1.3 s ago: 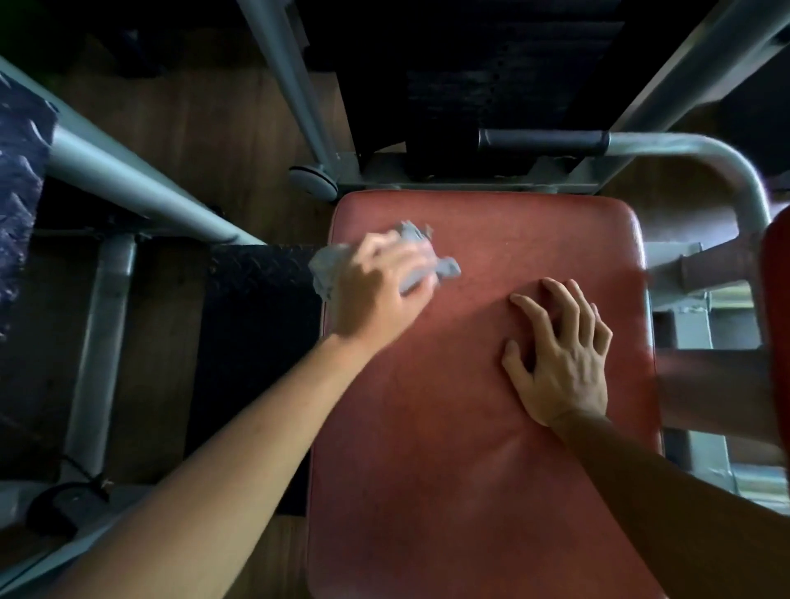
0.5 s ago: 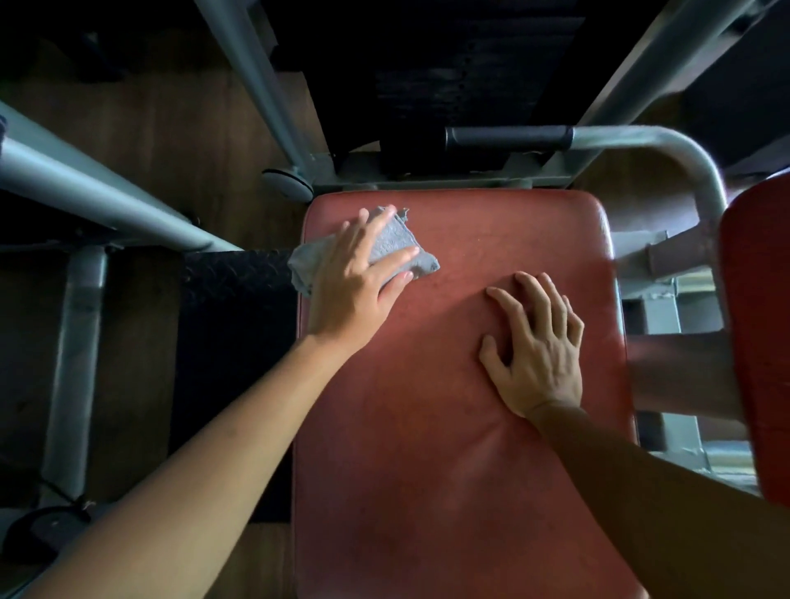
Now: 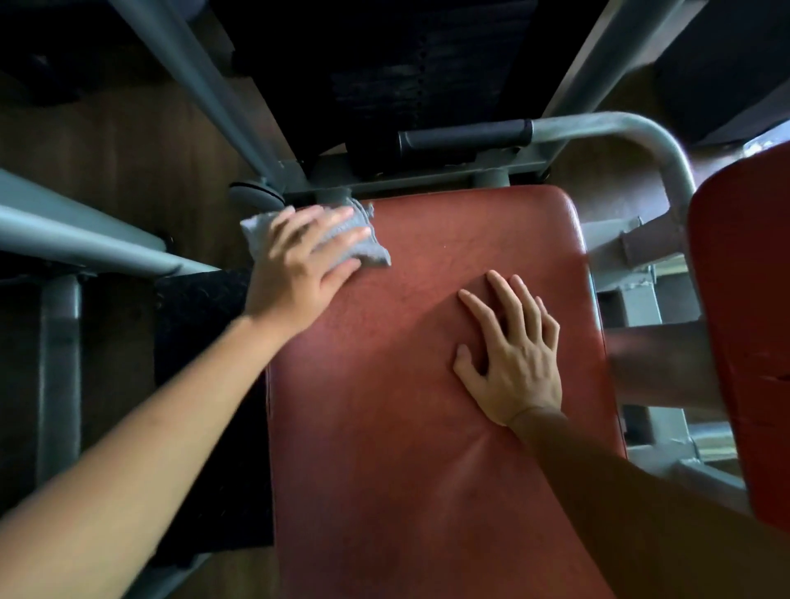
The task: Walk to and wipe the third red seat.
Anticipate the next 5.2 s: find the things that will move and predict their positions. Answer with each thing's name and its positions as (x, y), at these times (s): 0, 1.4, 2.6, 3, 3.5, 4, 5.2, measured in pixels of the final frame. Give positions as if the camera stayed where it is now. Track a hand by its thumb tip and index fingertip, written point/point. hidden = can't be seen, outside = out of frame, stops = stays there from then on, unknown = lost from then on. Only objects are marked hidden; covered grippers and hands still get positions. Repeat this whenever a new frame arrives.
grey cleaning cloth: (323, 237) (422, 192) (427, 193) (406, 236) (471, 301) (481, 210) (498, 197)
left hand: (351, 250)/(356, 224) (457, 209)/(471, 179) (463, 199)/(469, 168) (408, 255)/(395, 214) (386, 273)/(384, 248) (346, 269)/(334, 239) (342, 267)/(333, 234)
right hand: (462, 346)/(471, 290) (462, 346)/(468, 290) (461, 345)/(468, 291) (490, 331)/(501, 285) (539, 285)/(532, 253) (448, 223)/(441, 172) (466, 189)/(470, 175)

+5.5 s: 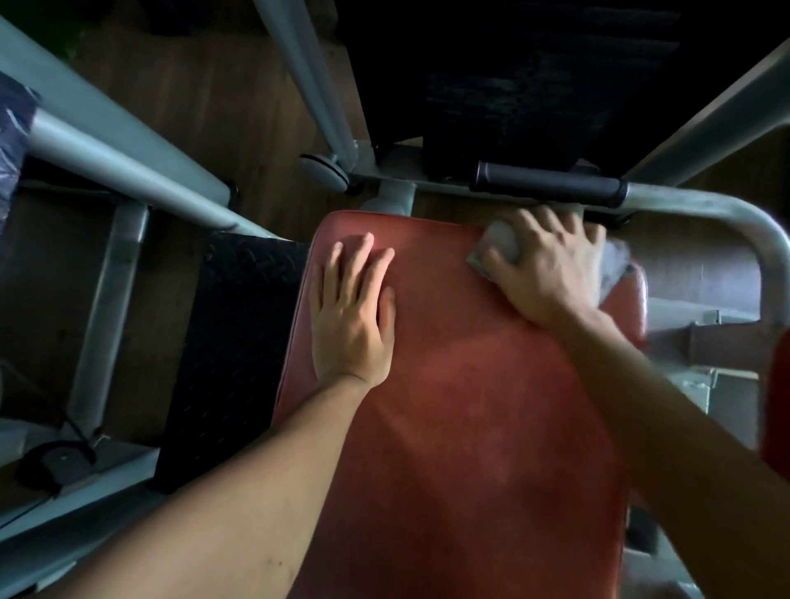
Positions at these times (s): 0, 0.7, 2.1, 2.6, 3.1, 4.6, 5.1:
grey cleaning cloth: (543, 262) (493, 361) (348, 354) (294, 315) (247, 299) (294, 259) (297, 252)
left hand: (383, 285)/(383, 249) (384, 288)/(383, 254) (342, 361)/(360, 319) (296, 326)/(288, 279) (255, 299)/(248, 264) (298, 253)/(304, 233) (300, 241)/(309, 226)
right hand: (484, 246)/(504, 221) (451, 384)/(500, 341) (439, 348)/(434, 317) (397, 312)/(411, 273) (372, 304)/(396, 266) (340, 291)/(346, 249) (339, 292)/(343, 248)

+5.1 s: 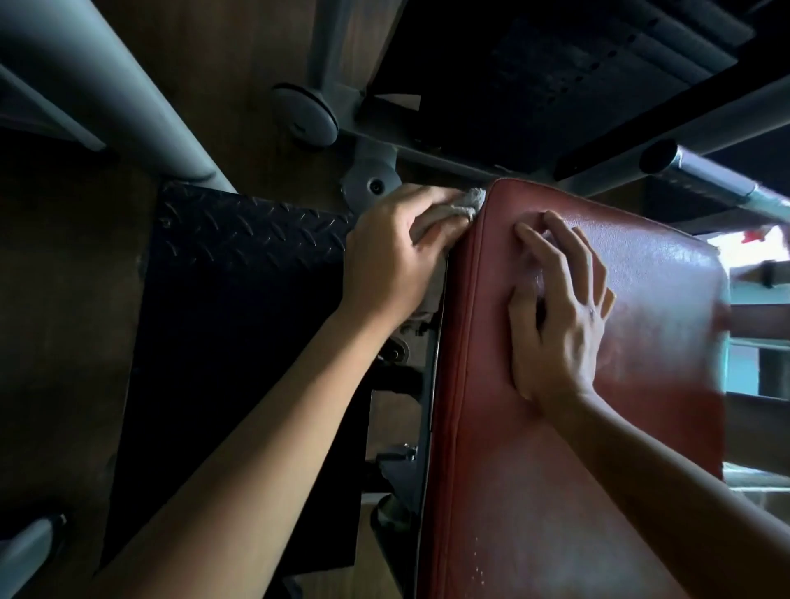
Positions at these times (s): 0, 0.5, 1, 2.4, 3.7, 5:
grey cleaning cloth: (438, 228) (422, 321) (430, 247) (405, 454) (407, 440) outside
left hand: (463, 214)/(459, 192) (443, 321)/(445, 295) (459, 234)/(449, 224) (431, 456)/(435, 432) (427, 442)/(432, 425) outside
right hand: (527, 286)/(527, 228) (529, 286)/(530, 230) (531, 285)/(531, 230) (504, 409)/(505, 356) (505, 411)/(504, 354) (502, 556)/(495, 499)

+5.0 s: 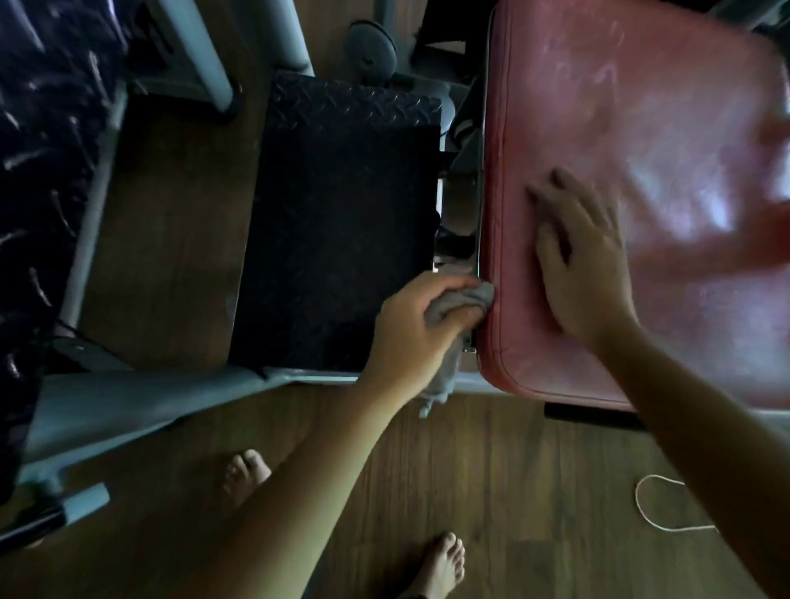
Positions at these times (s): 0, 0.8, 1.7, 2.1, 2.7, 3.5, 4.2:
grey cleaning cloth: (451, 324) (451, 277) (451, 364) (455, 360) (530, 256) (628, 309) (611, 334)
left hand: (474, 307)/(477, 284) (475, 265)/(477, 240) (478, 344)/(476, 321) (478, 342)/(480, 316) (536, 230)/(539, 177) (614, 239)/(627, 213) (569, 240)/(571, 243)
right hand: (551, 229)/(540, 183) (559, 281)/(553, 227) (566, 280)/(562, 229) (611, 283)/(608, 235) (627, 286)/(628, 243) (747, 271)/(722, 239) (595, 331)/(639, 273)

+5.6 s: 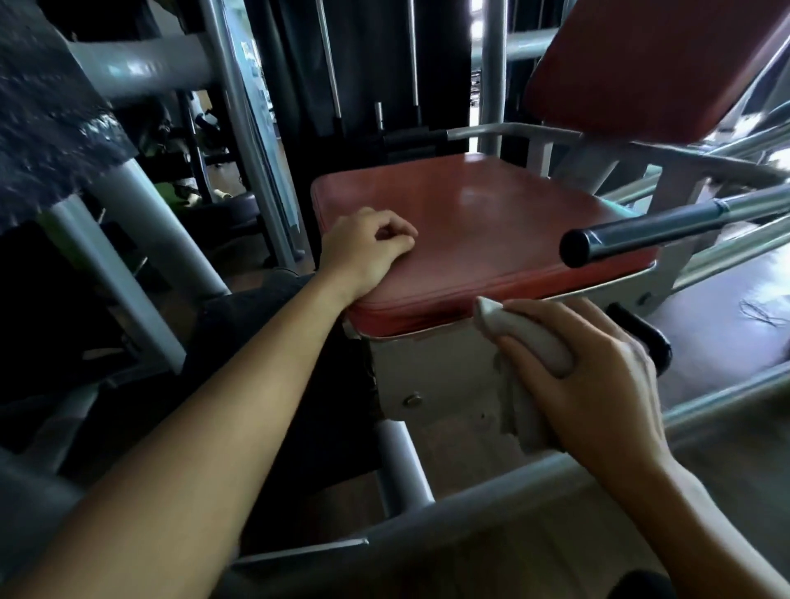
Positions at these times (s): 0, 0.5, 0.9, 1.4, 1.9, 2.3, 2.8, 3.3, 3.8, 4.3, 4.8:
grey cleaning cloth: (528, 358) (427, 322) (435, 350) (471, 344) (507, 327) (517, 318) (453, 335) (435, 345) (471, 309) (453, 230) (454, 230)
left hand: (413, 235)/(418, 233) (416, 234)/(419, 235) (409, 227)/(415, 232) (410, 226)/(416, 233) (408, 224)/(414, 231) (406, 225)/(412, 232) (405, 227)/(412, 234) (397, 226)/(406, 232) (390, 223)/(399, 223) (380, 223)/(390, 229) (385, 223)/(394, 229)
right hand: (502, 335)/(503, 307) (409, 317)/(410, 301) (423, 339)/(425, 323) (463, 321)/(471, 311) (503, 304)/(516, 296) (509, 297)/(521, 285) (446, 314)/(455, 298) (420, 332)/(423, 313) (448, 285)/(453, 258) (441, 203)/(448, 205) (437, 196)/(445, 191)

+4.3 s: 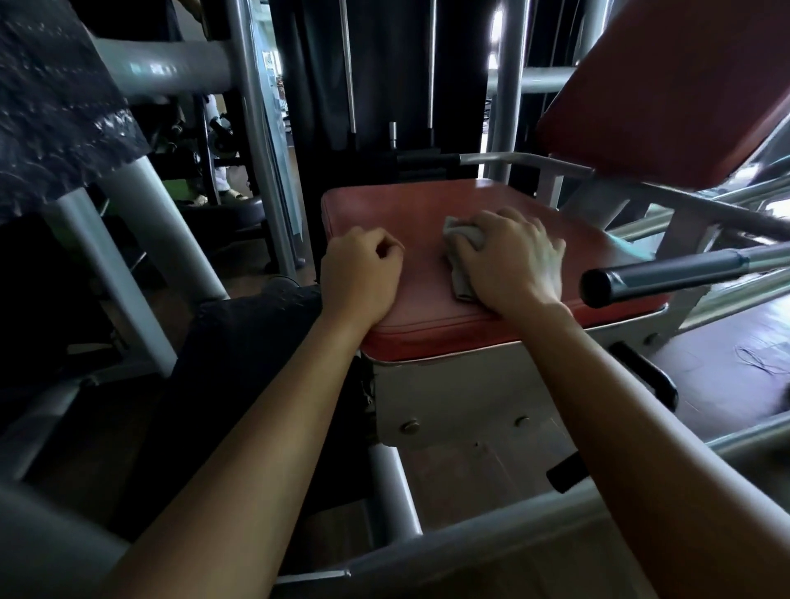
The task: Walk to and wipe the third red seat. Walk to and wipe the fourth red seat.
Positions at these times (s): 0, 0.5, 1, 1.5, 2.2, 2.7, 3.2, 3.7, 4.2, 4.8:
grey cleaning cloth: (467, 256) (468, 256) (462, 264) outside hidden hidden hidden hidden hidden hidden
left hand: (393, 242)/(402, 248) (398, 242)/(406, 249) (402, 260)/(399, 255) outside unknown
right hand: (457, 228)/(463, 230) (454, 221)/(461, 215) (449, 242)/(460, 242) outside unknown

